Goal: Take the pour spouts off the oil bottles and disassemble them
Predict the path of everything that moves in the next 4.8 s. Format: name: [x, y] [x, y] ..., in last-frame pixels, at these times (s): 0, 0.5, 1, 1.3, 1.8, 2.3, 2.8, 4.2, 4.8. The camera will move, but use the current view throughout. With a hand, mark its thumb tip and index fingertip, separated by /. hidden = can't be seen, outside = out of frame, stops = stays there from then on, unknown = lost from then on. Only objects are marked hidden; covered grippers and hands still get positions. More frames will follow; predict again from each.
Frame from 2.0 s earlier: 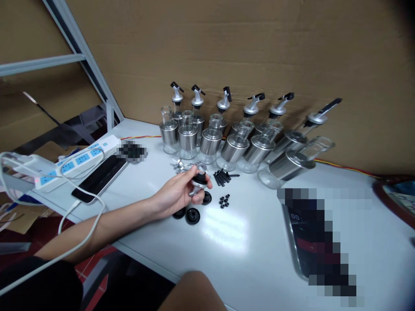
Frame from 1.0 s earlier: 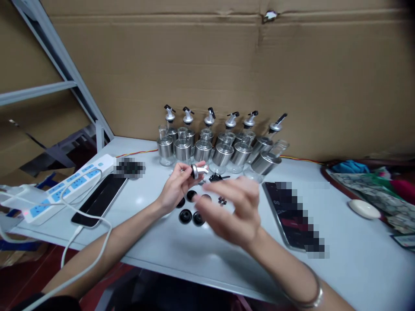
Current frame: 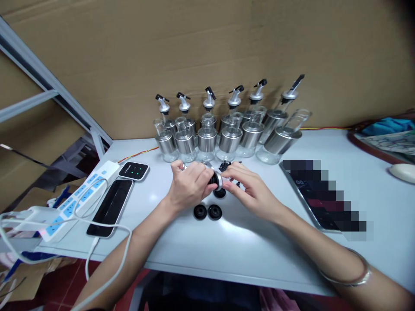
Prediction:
silver pour spout body: [219, 180] [223, 180] [225, 174] [226, 171] [220, 181] [216, 177] [214, 177] [213, 183] [194, 168]
black round spout stopper: [213, 180] [215, 178] [224, 180] [231, 171] [223, 180] [222, 177] [220, 178] [221, 183] [216, 187]
left hand: [218, 181]/[212, 177] [217, 180]/[214, 179] [224, 193]/[222, 177] [226, 190]/[224, 169] [221, 188]/[225, 172] [225, 187]/[223, 170] [218, 179]/[221, 177] [225, 192]/[216, 175] [203, 170]/[202, 160]
right hand: [222, 182]/[220, 186] [227, 179]/[228, 176] [220, 185]/[216, 170] [229, 173]/[224, 166] [223, 178]/[221, 175] [228, 180]/[223, 175] [227, 186]/[216, 180] [222, 185]/[218, 180] [229, 190]/[215, 186]

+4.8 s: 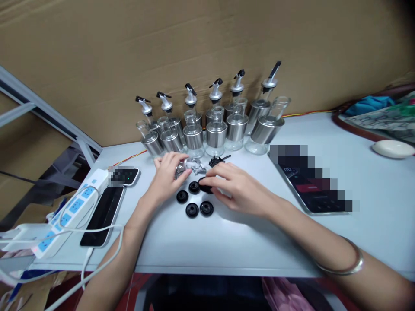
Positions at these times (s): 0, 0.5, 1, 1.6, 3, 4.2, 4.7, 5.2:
silver pour spout body: [182, 168] [189, 172] [193, 171] [191, 172] hidden hidden hidden hidden
black round spout stopper: [204, 184] [203, 195] [197, 200] [194, 200] stops
small black spout lever: [226, 156] [226, 156] [226, 156] [226, 156] [222, 158] [209, 169] [209, 168] [215, 165]
left hand: [191, 169]/[189, 159] [194, 174]/[196, 160] [198, 174]/[201, 164] [187, 166]/[194, 159] [195, 175]/[199, 167] stops
right hand: [216, 186]/[202, 184] [213, 191]/[199, 187] [210, 195]/[199, 193] [206, 221]/[196, 192] [227, 168]/[221, 163] [217, 176]/[212, 170] [214, 180]/[209, 172] [217, 179]/[214, 171]

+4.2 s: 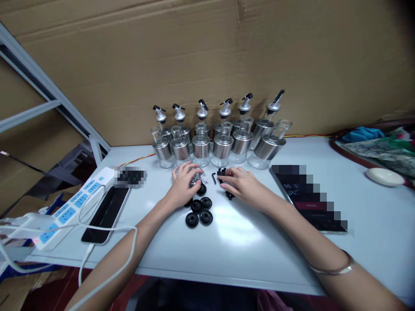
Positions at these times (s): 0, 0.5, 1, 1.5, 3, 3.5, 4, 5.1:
glass oil bottle with steel sleeve: [262, 131] [262, 131] [262, 131] [262, 131] [313, 105] [259, 191] [249, 198] [273, 144]
silver pour spout with black stopper: [274, 106] [274, 106] [274, 106] [274, 106] [380, 69] [237, 197] [218, 211] [199, 208]
black spout lever cap: [279, 96] [279, 96] [279, 96] [279, 96] outside [226, 210] [209, 223] [185, 209]
left hand: [199, 181]/[203, 174] [199, 181]/[203, 174] [199, 180]/[203, 175] [198, 176]/[199, 172] [182, 170]/[176, 158] [233, 221]/[222, 203] [239, 219]/[220, 192] [199, 191]/[201, 196]
right hand: [221, 185]/[216, 179] [218, 189]/[213, 181] [221, 188]/[217, 179] [261, 152]/[265, 138] [335, 87]/[340, 88] [251, 188]/[251, 183] [237, 196]/[237, 195] [279, 125]/[280, 132]

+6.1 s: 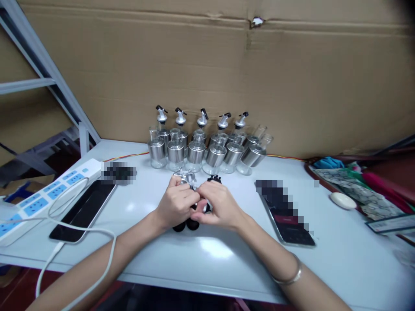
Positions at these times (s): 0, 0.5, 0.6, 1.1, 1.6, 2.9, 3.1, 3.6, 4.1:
silver pour spout with black stopper: [204, 206] [204, 204] [202, 205] [203, 206] [224, 190] [220, 181] [211, 192] [197, 188] [199, 195]
black spout lever cap: [193, 195] [196, 191] [196, 191] [197, 194] [202, 188] hidden hidden hidden hidden
left hand: [205, 196]/[191, 208] [206, 198]/[190, 197] [201, 194]/[190, 197] [196, 193]/[189, 202] [198, 187]/[197, 190] [209, 200]/[205, 186] [210, 206]/[209, 190] [200, 190]/[201, 186] [202, 194]/[200, 195]
right hand: [187, 216]/[202, 207] [189, 210]/[208, 208] [189, 210]/[206, 208] [198, 219]/[203, 211] [210, 188]/[216, 189] [210, 178]/[210, 184] [200, 191]/[208, 201] [206, 185]/[200, 182] [212, 186]/[211, 196]

